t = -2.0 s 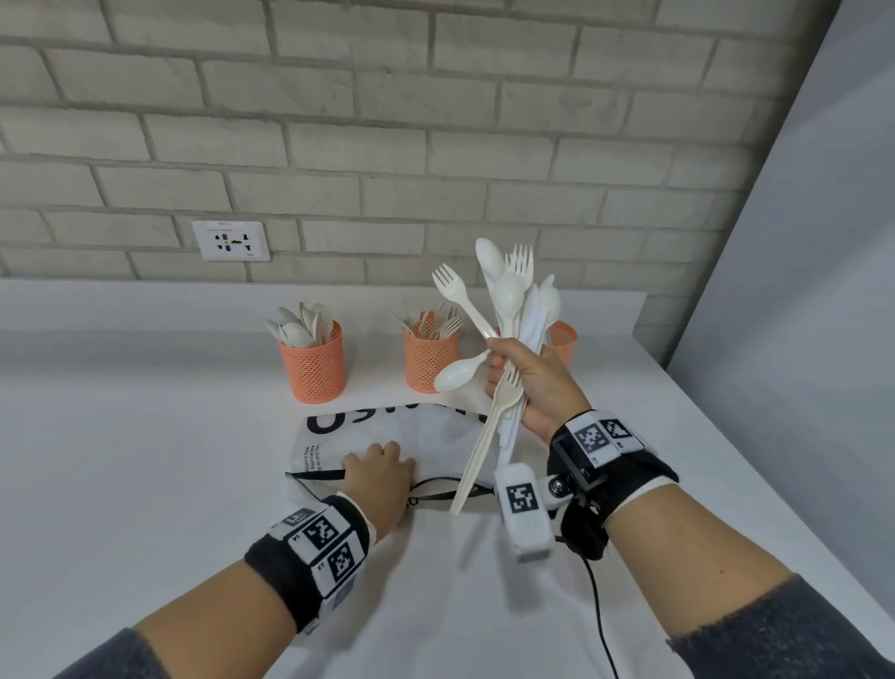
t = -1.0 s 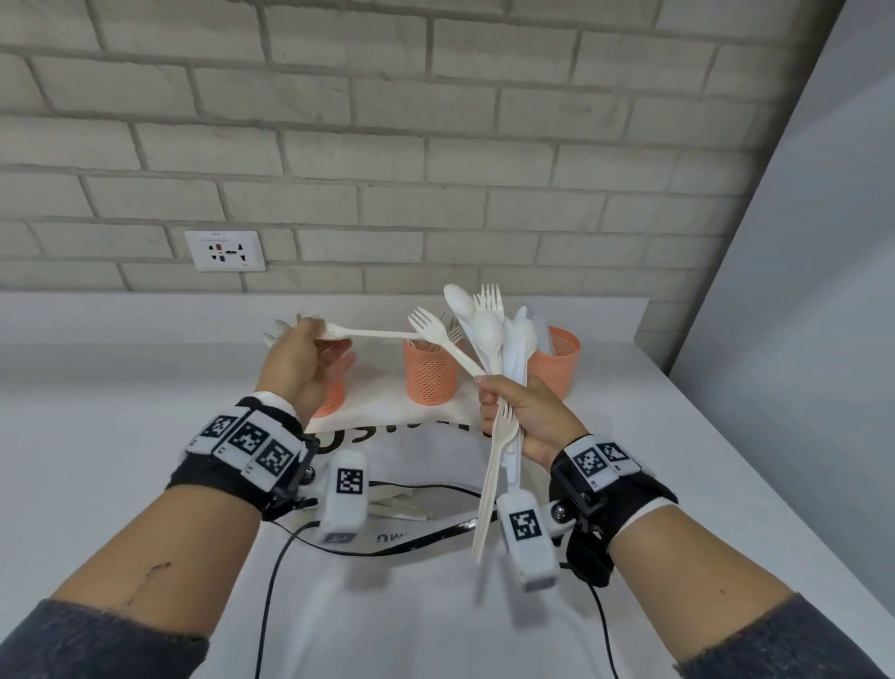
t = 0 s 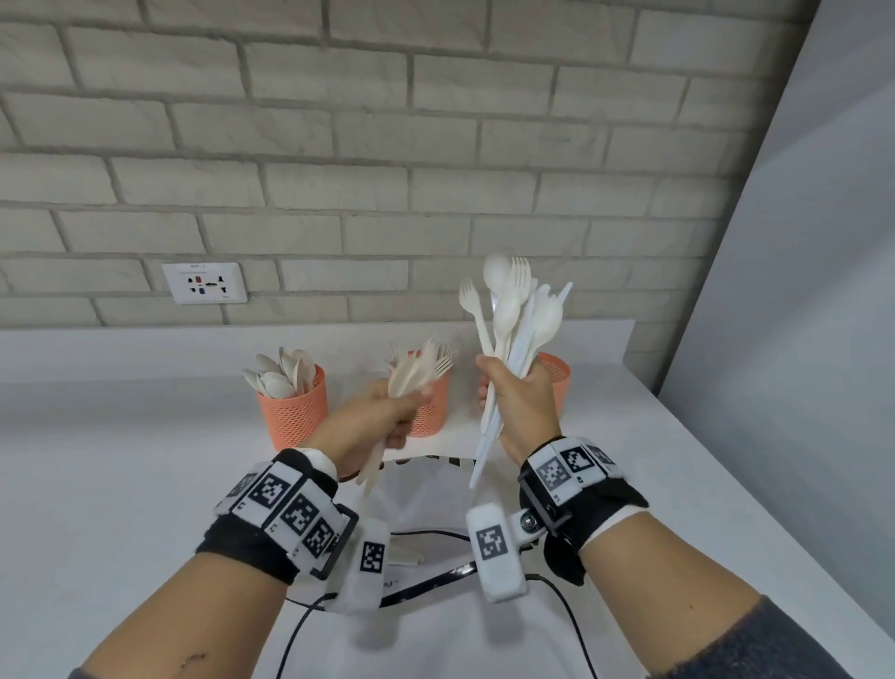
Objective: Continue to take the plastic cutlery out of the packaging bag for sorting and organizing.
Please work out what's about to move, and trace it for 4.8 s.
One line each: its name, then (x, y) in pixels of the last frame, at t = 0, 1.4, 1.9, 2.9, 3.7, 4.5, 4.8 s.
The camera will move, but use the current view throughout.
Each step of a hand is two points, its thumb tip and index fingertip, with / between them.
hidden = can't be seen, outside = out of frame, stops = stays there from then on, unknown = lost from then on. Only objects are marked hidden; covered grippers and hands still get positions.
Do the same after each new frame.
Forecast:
bunch of white plastic cutlery: (506, 350) (402, 380) (390, 383) (416, 376) (419, 371) (380, 372) (359, 371)
white plastic knife: hidden hidden (424, 407) (526, 323) (522, 354) hidden hidden
few white plastic knives: hidden hidden hidden hidden hidden (458, 439) (464, 392)
left hand: (437, 390)/(430, 399) (426, 367)/(435, 365) (418, 369)/(428, 370) (445, 370)/(444, 360) (447, 365)/(444, 351) (394, 356)/(388, 347) (377, 355)/(372, 350)
right hand: (478, 358)/(486, 356) (422, 385)/(427, 395) (403, 402)/(417, 399) (517, 316)/(512, 319) (528, 332)/(515, 312) (452, 442)/(444, 443) (463, 423)/(483, 428)

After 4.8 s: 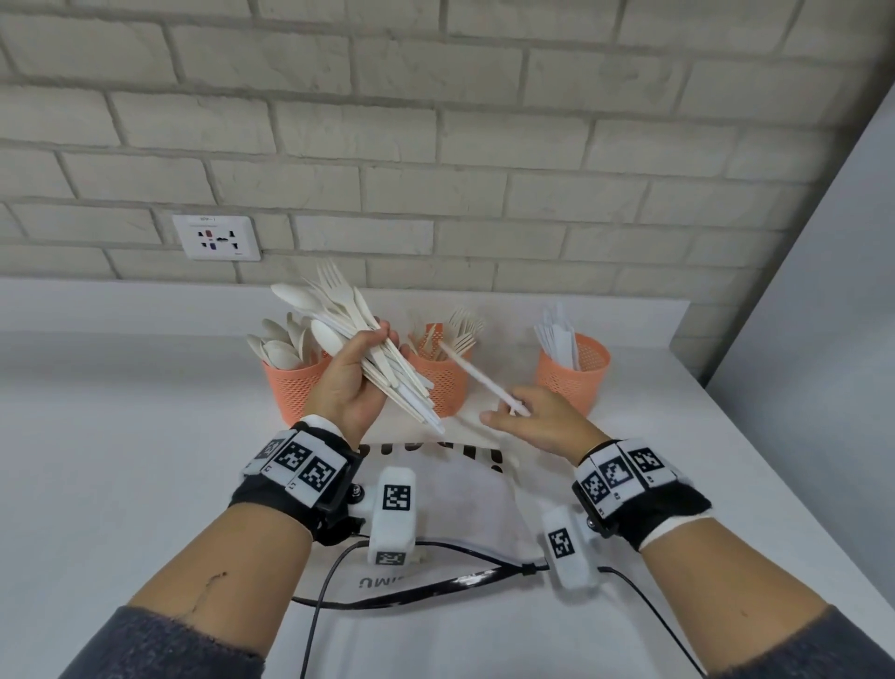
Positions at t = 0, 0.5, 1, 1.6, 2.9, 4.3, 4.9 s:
bunch of white plastic cutlery: (366, 347) (371, 354) (387, 356) (456, 378) stops
few white plastic knives: (484, 379) (465, 361) (477, 404) (657, 236) (587, 342) hidden hidden
left hand: (387, 330)/(381, 324) (392, 330)/(385, 332) (408, 334)/(404, 335) (489, 373)/(482, 359) (486, 390)/(496, 363) (492, 383)/(486, 356) (486, 375)/(492, 351)
right hand: (480, 412)/(502, 420) (457, 421)/(458, 411) (478, 436)/(465, 440) (618, 268)/(615, 262) (454, 366)/(448, 351) (591, 333)/(592, 330) (480, 331)/(478, 342)

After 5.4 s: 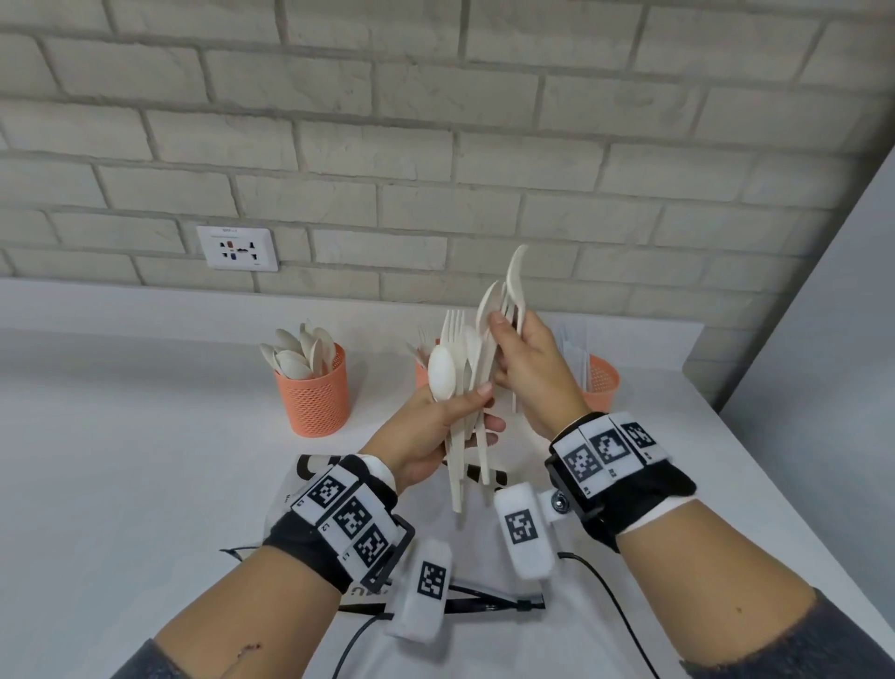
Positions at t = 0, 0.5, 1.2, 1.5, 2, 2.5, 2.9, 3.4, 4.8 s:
bunch of white plastic cutlery: (459, 399) (449, 392) (423, 390) (398, 392) (388, 399) (394, 392) (377, 387) (343, 364) (303, 286)
bunch of white plastic forks: (506, 315) (547, 307) (448, 379) (456, 355) (427, 331) (442, 309) (513, 291) (455, 319) hidden
left hand: (496, 385)/(500, 384) (482, 387)/(482, 370) (416, 345)/(464, 353) (412, 357)/(442, 358) (424, 375)/(428, 370) (417, 372)/(425, 375) (400, 368)/(405, 365) (364, 342)/(366, 343) (322, 277)/(340, 289)
right hand: (488, 314)/(474, 319) (535, 282)/(523, 285) (416, 386)/(421, 358) (438, 355)/(430, 344) (388, 353)/(403, 346) (422, 318)/(420, 319) (506, 264)/(513, 260) (429, 298)/(462, 280) (303, 318)/(301, 294)

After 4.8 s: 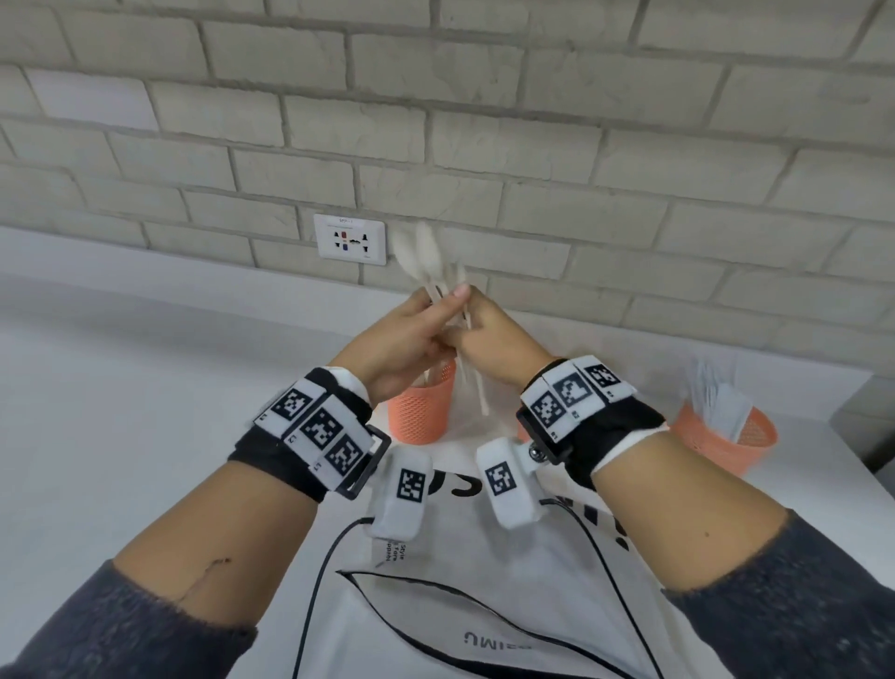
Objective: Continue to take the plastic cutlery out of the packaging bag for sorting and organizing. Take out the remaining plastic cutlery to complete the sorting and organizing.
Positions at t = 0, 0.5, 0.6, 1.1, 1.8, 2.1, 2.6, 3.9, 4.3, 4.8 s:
white packaging bag with black zipper: (475, 567) (475, 567) (475, 567) (475, 567) (475, 567) (503, 546) (529, 532) (521, 517) (513, 585) (525, 547)
bunch of white plastic cutlery: (441, 294) (464, 289) (463, 298) (420, 362) stops
second bunch of white plastic cutlery: hidden hidden hidden hidden hidden hidden (489, 528) (510, 520) (594, 499) (676, 516)
left hand: (465, 287)/(474, 299) (436, 357)/(415, 317) (424, 346)/(418, 319) (396, 321)/(421, 311) (440, 508)/(427, 503) (442, 555)/(457, 531) (457, 549)/(510, 454) (411, 494)/(478, 459) (540, 564)/(537, 484) (523, 543)/(501, 538)
right hand: (432, 327)/(429, 299) (449, 289)/(446, 291) (446, 298)/(443, 302) (427, 312)/(425, 294) (459, 468)/(469, 482) (515, 613)/(485, 616) (521, 588)/(510, 479) (554, 565)/(532, 516) (563, 537)/(559, 514) (634, 508)/(634, 500)

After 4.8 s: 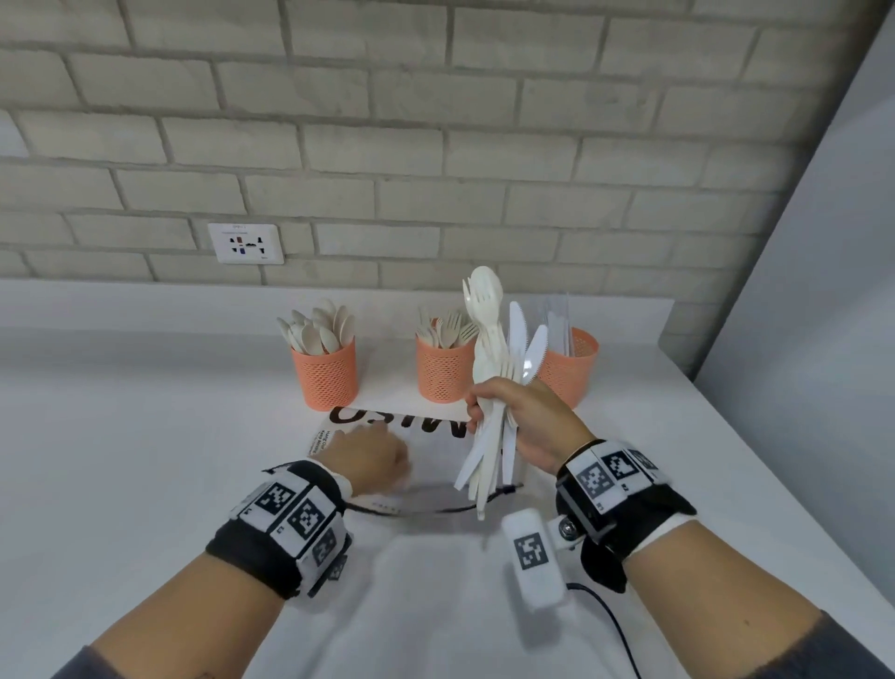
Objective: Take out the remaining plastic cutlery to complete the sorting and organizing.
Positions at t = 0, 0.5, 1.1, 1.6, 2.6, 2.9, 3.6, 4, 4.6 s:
second bunch of white plastic cutlery: (496, 389) (468, 365) (474, 366) (474, 364) (435, 348) (455, 349) (462, 355) (488, 351) (478, 347)
small bunch of white plastic knives: hidden hidden hidden hidden (525, 378) (524, 354) (605, 303) (588, 277) (558, 317)
left hand: (412, 449)/(399, 455) (495, 354)/(498, 349) (488, 327)/(480, 331) (489, 331)/(474, 331) (451, 325)/(461, 317) (482, 326)/(483, 321) (480, 331)/(478, 327) (514, 333)/(505, 323) (504, 330)/(493, 320)
right hand: (470, 391)/(469, 384) (454, 403)/(428, 375) (479, 348)/(450, 357) (477, 349)/(457, 381) (533, 397)/(526, 404) (496, 371)/(499, 379) (590, 307)/(579, 307) (572, 293)/(575, 281) (536, 274)/(534, 266)

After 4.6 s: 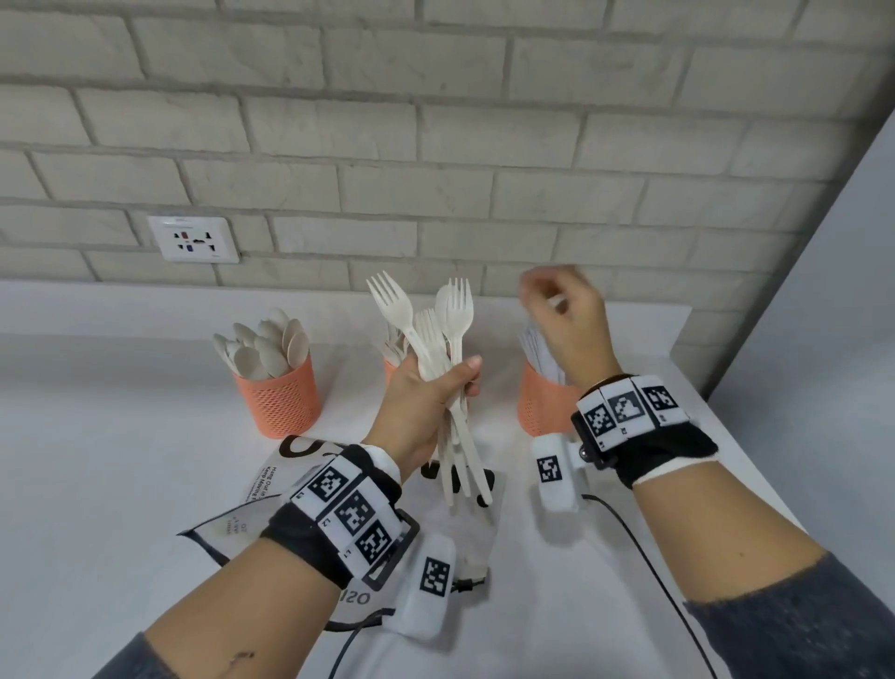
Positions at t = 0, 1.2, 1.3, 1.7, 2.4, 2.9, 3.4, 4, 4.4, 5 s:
second bunch of white plastic cutlery: (445, 381) (368, 397) (357, 393) (360, 397) (370, 408) (361, 391) (360, 390) (336, 351) (314, 343) (309, 352)
second bunch of white plastic forks: hidden (413, 400) (412, 401) (421, 402) (436, 342) (424, 358) (427, 387) (394, 329) (475, 257) (481, 268)
left hand: (477, 361)/(465, 347) (379, 339)/(402, 359) (363, 331)/(393, 354) (358, 335)/(389, 353) (417, 382)/(402, 360) (373, 363)/(385, 350) (376, 361)/(390, 331) (355, 317)/(345, 301) (331, 315)/(317, 300) (326, 319)/(314, 308)
right hand: (519, 289)/(518, 278) (376, 422)/(377, 342) (385, 413)/(383, 371) (398, 416)/(392, 425) (397, 341)/(397, 338) (383, 352)/(377, 353) (373, 384)/(372, 370) (364, 323)/(351, 320) (462, 250)/(452, 254) (464, 245)/(462, 271)

